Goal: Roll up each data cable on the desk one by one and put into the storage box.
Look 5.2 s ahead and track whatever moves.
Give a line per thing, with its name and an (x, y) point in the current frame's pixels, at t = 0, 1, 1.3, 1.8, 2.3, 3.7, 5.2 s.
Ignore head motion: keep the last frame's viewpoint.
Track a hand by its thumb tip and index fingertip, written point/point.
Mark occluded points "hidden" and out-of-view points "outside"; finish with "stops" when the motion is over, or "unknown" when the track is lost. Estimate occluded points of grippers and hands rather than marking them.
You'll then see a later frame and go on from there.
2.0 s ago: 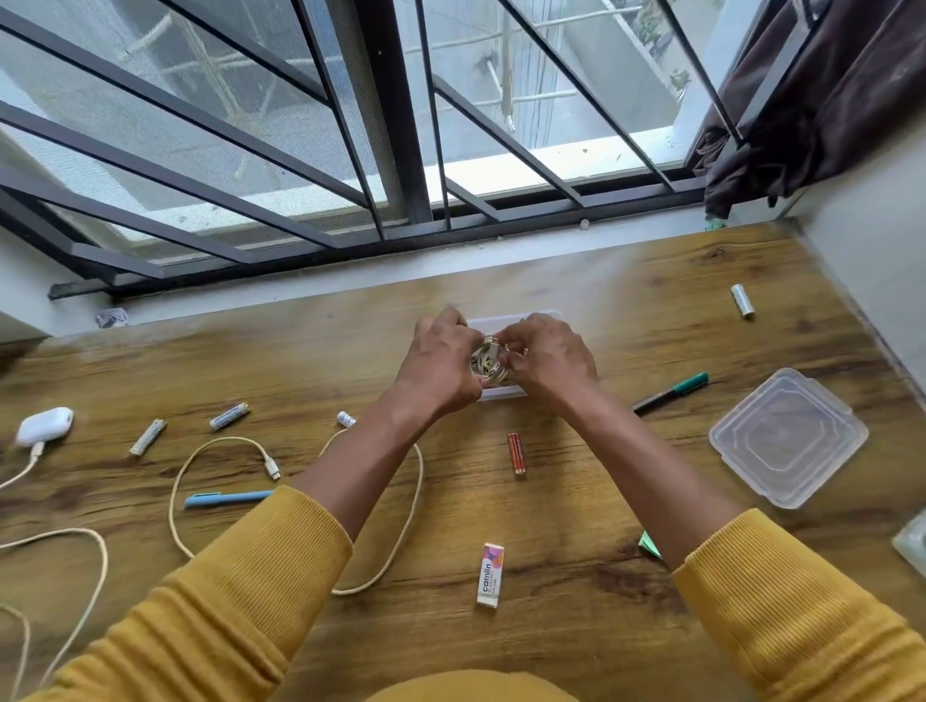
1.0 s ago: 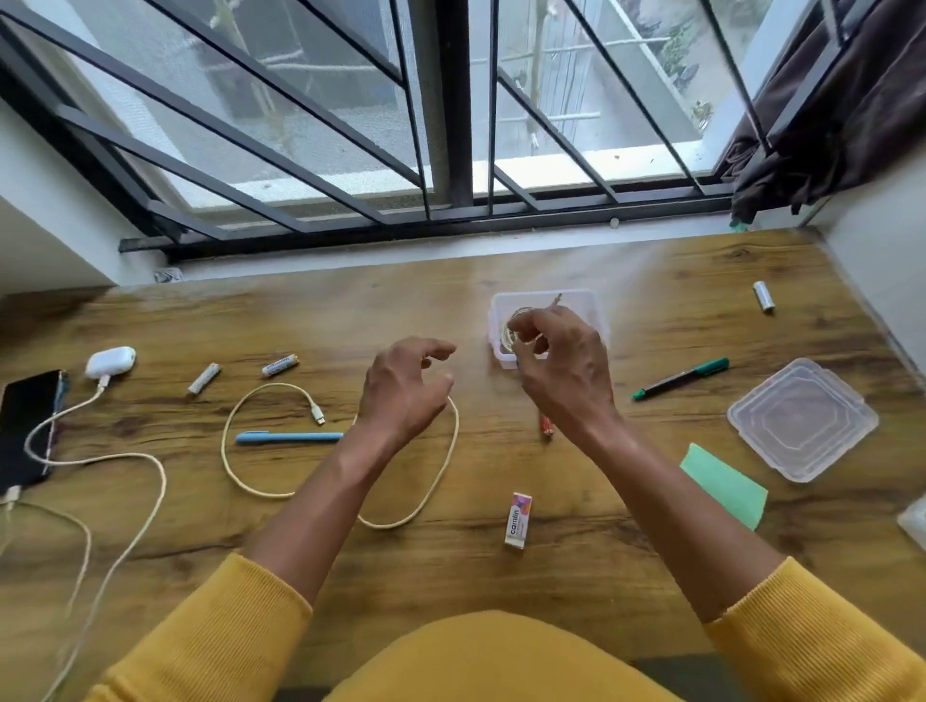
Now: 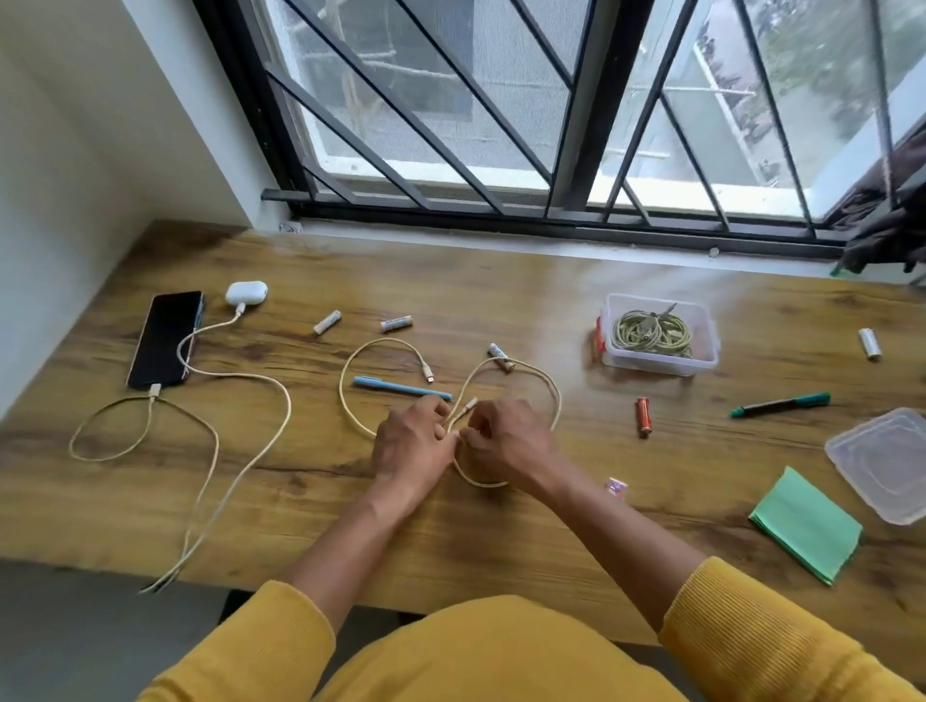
beige data cable: (454, 420) (465, 386) (442, 413) (447, 396) (471, 399) (480, 372) (589, 338)
left hand: (455, 431)/(448, 414) (538, 401)/(534, 425) (532, 354)/(514, 368) (578, 311)/(596, 308) (580, 315)/(590, 340) (532, 335)/(524, 357) (556, 345)/(557, 359)
right hand: (464, 430)/(473, 434) (562, 293)/(545, 309) (535, 382)/(522, 423) (585, 342)/(571, 354) (608, 284)/(569, 269) (521, 407)/(545, 443) (607, 270)/(596, 293)

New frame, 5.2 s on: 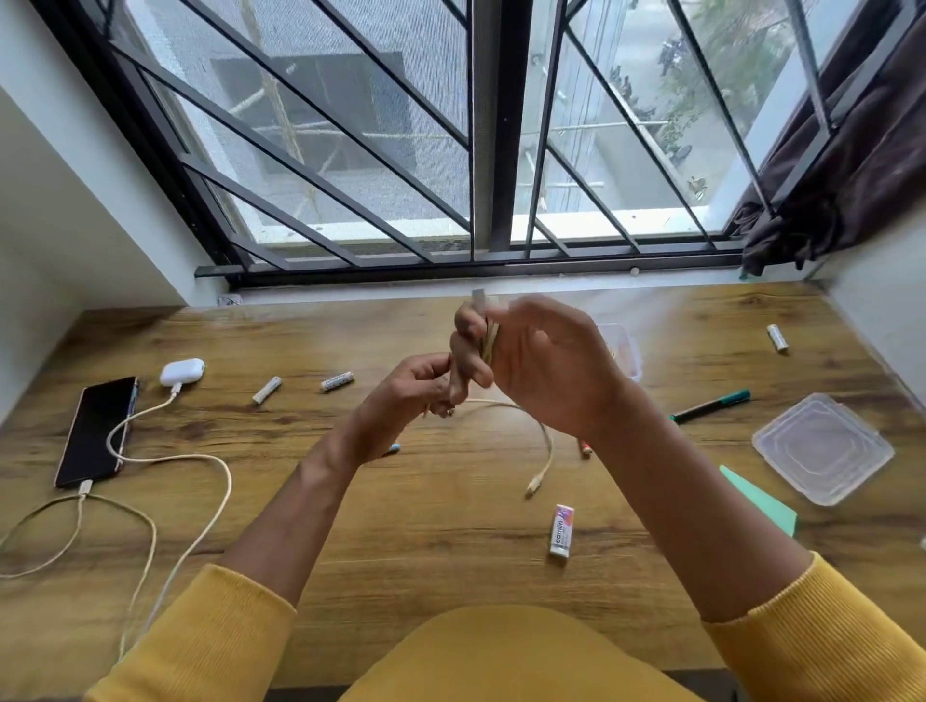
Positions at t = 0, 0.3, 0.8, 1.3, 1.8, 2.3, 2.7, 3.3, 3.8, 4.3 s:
beige data cable: (488, 376) (463, 372) (502, 364) (493, 320) (510, 325) (471, 417) (503, 343) (519, 315) (473, 373) (495, 375)
left hand: (466, 385)/(468, 399) (470, 384)/(475, 384) (472, 340)/(507, 333) (481, 338)/(493, 330) (478, 371)/(446, 376) (472, 360)/(464, 375) (460, 348)/(475, 353) (475, 381)/(483, 389) (466, 380)/(477, 365) (459, 361)/(469, 326)
right hand: (479, 316)/(477, 337) (460, 402)/(485, 433) (460, 395)/(478, 413) (498, 319)/(493, 328) (502, 288)/(500, 350) (450, 481)/(501, 480) (438, 408)/(463, 397) (547, 242)/(508, 322) (444, 409)/(469, 436) (475, 333)/(507, 408)

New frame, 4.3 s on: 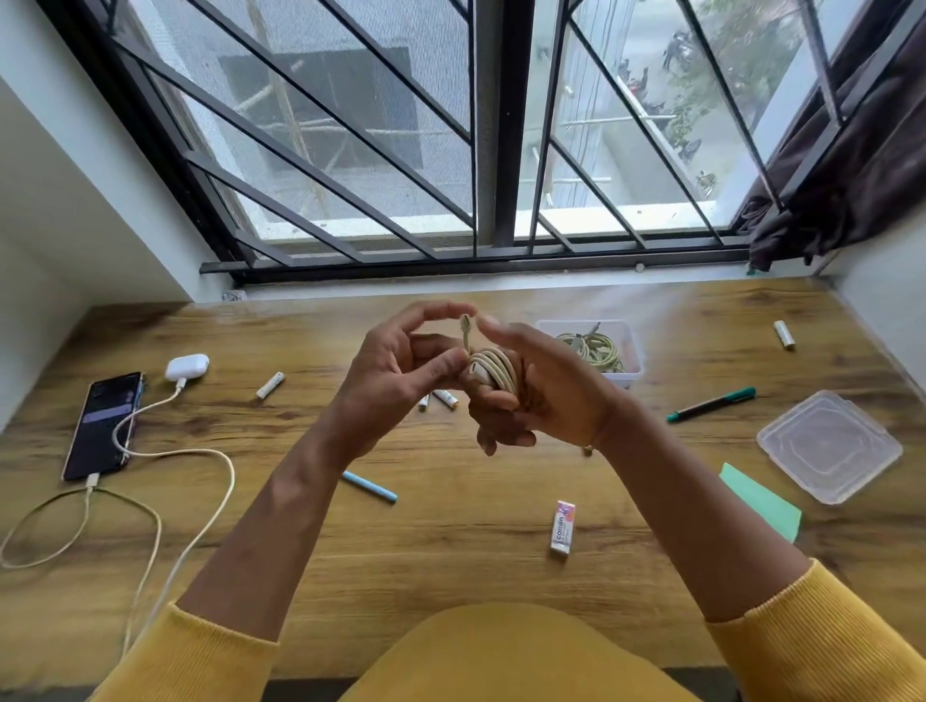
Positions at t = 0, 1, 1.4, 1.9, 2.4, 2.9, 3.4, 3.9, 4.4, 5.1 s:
beige data cable: (493, 371) (497, 353) (468, 342) (473, 359) (467, 350) (472, 346) (455, 345) (466, 349) (466, 344) (468, 340)
left hand: (458, 356)/(468, 322) (465, 325)/(478, 317) (431, 332)/(449, 344) (439, 330)/(465, 348) (432, 318)/(444, 343) (449, 317)/(458, 339) (421, 317)/(441, 339) (437, 325)/(451, 346) (436, 324)/(464, 335) (459, 330)/(460, 325)
right hand: (473, 329)/(505, 404) (482, 301)/(478, 354) (485, 344)/(471, 324) (472, 338)/(471, 300) (504, 319)/(494, 304) (487, 327)/(477, 341) (478, 341)/(454, 348) (487, 362)/(484, 325) (483, 355)/(490, 321) (489, 346)/(491, 319)

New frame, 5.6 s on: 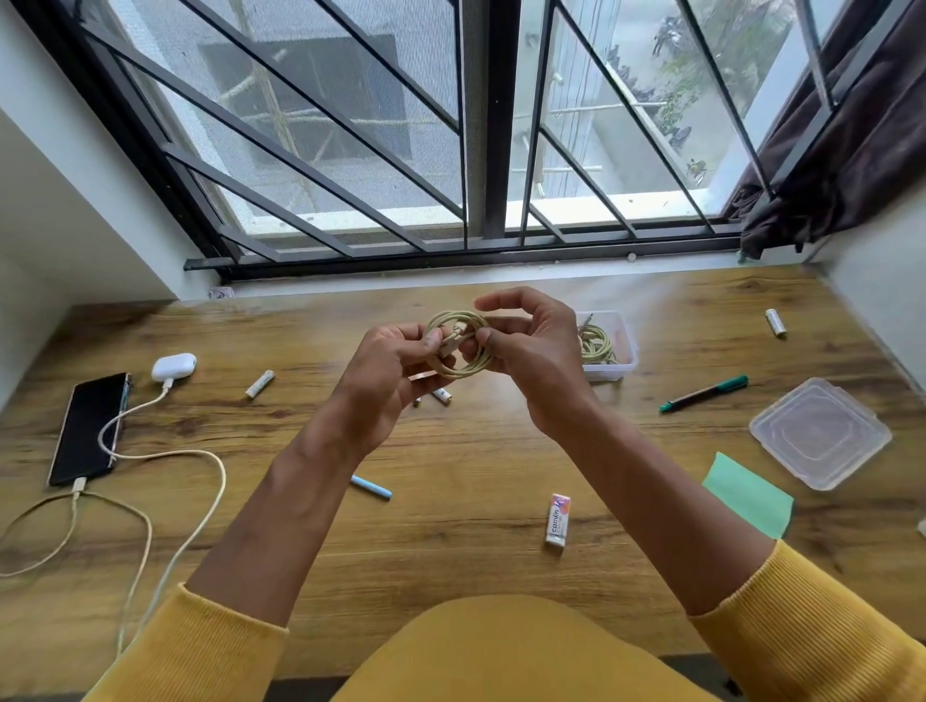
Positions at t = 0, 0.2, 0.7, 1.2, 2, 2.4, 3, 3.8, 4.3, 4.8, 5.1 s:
beige data cable: (459, 343) (459, 345) (460, 340) (471, 343) (484, 347) (481, 340) (482, 337) (483, 351) (473, 351) (490, 352) (496, 358)
left hand: (439, 337)/(459, 344) (441, 339)/(469, 348) (450, 312)/(453, 333) (405, 304)/(423, 315) (440, 322)/(472, 340) (447, 322)/(455, 323) (465, 327)/(473, 327) (462, 356)/(484, 358) (447, 323)/(459, 334) (458, 319)/(463, 333) (476, 318)/(474, 323)
right hand: (484, 340)/(483, 312) (487, 340)/(484, 315) (487, 342)/(484, 319) (498, 348)/(495, 323) (500, 346)/(481, 314) (503, 348)/(479, 311) (496, 342)/(481, 318) (493, 350)/(482, 342) (485, 348)/(485, 314) (511, 321)/(514, 323) (510, 333)/(509, 330)

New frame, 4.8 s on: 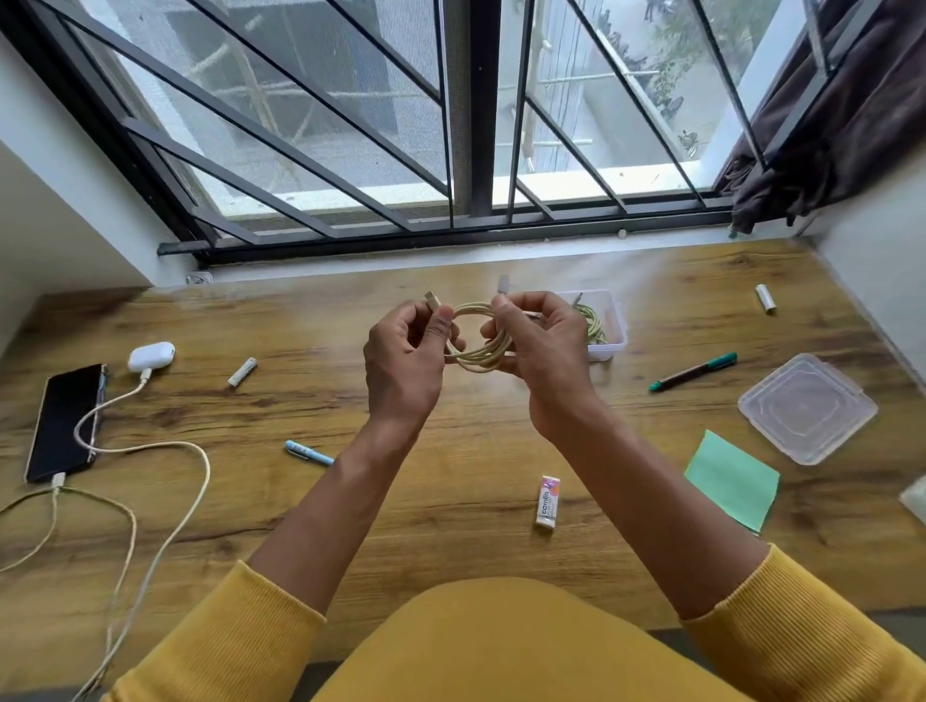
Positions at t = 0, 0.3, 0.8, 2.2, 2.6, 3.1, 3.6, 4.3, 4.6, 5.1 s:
beige data cable: (476, 336) (482, 342) (453, 344) (518, 355) (556, 331) (566, 313) (568, 327) (564, 333) (564, 326) (564, 322)
left hand: (442, 302)/(448, 317) (461, 301)/(459, 306) (416, 292)/(430, 309) (498, 309)/(497, 327) (550, 296)/(541, 300) (556, 299)/(548, 273) (560, 333)/(563, 304) (564, 325)/(573, 300) (566, 326)/(566, 294) (639, 344)/(654, 321)
right hand: (497, 303)/(500, 305) (497, 316)/(495, 313) (470, 332)/(466, 324) (536, 347)/(543, 326) (586, 319)/(590, 298) (592, 296)/(590, 279) (591, 321)/(589, 315) (589, 332)/(580, 314) (596, 321)/(585, 295) (683, 368)/(678, 348)

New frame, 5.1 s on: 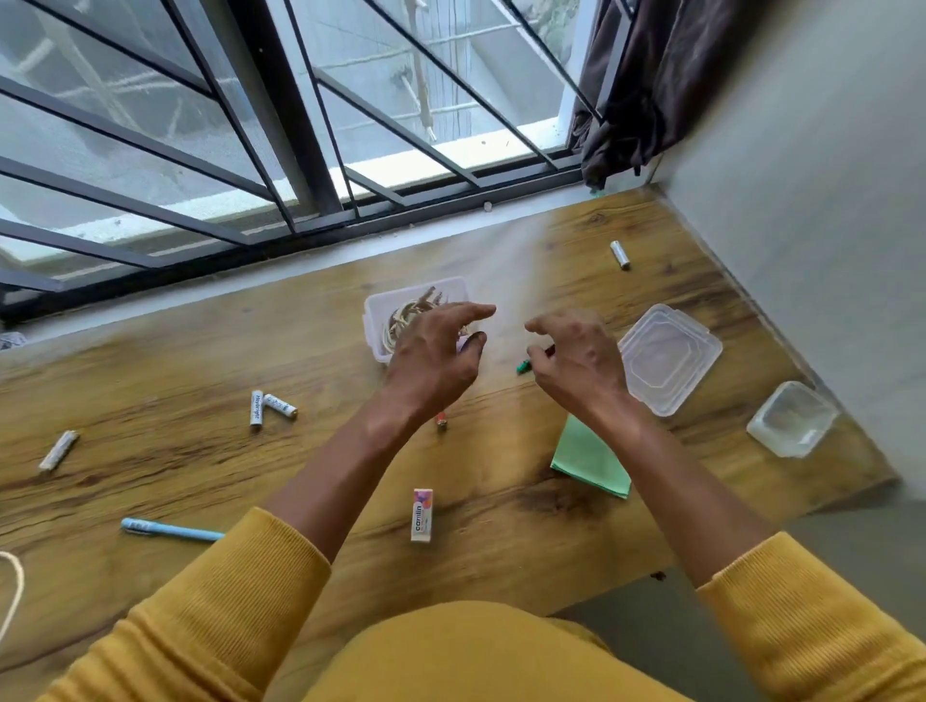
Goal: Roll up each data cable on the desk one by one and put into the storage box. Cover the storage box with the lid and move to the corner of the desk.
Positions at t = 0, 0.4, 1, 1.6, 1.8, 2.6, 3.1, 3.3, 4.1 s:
clear plastic box lid: (667, 358) (662, 351) (676, 333) (492, 284) (462, 295) (430, 318) (422, 309) (420, 312) (425, 318)
left hand: (479, 336)/(492, 307) (562, 381)/(577, 359) (602, 370)/(608, 341) (447, 281)/(472, 279) (398, 303)/(404, 300) (372, 324)/(371, 320) (372, 306)/(366, 314) (374, 308)/(368, 315) (375, 318)/(365, 321)
right hand: (536, 347)/(530, 326) (620, 401)/(614, 378) (651, 365)/(650, 359) (567, 302)/(565, 292) (547, 286)/(544, 272) (476, 306)/(487, 288) (469, 287)/(478, 272) (471, 295)/(473, 283) (470, 302)/(476, 290)

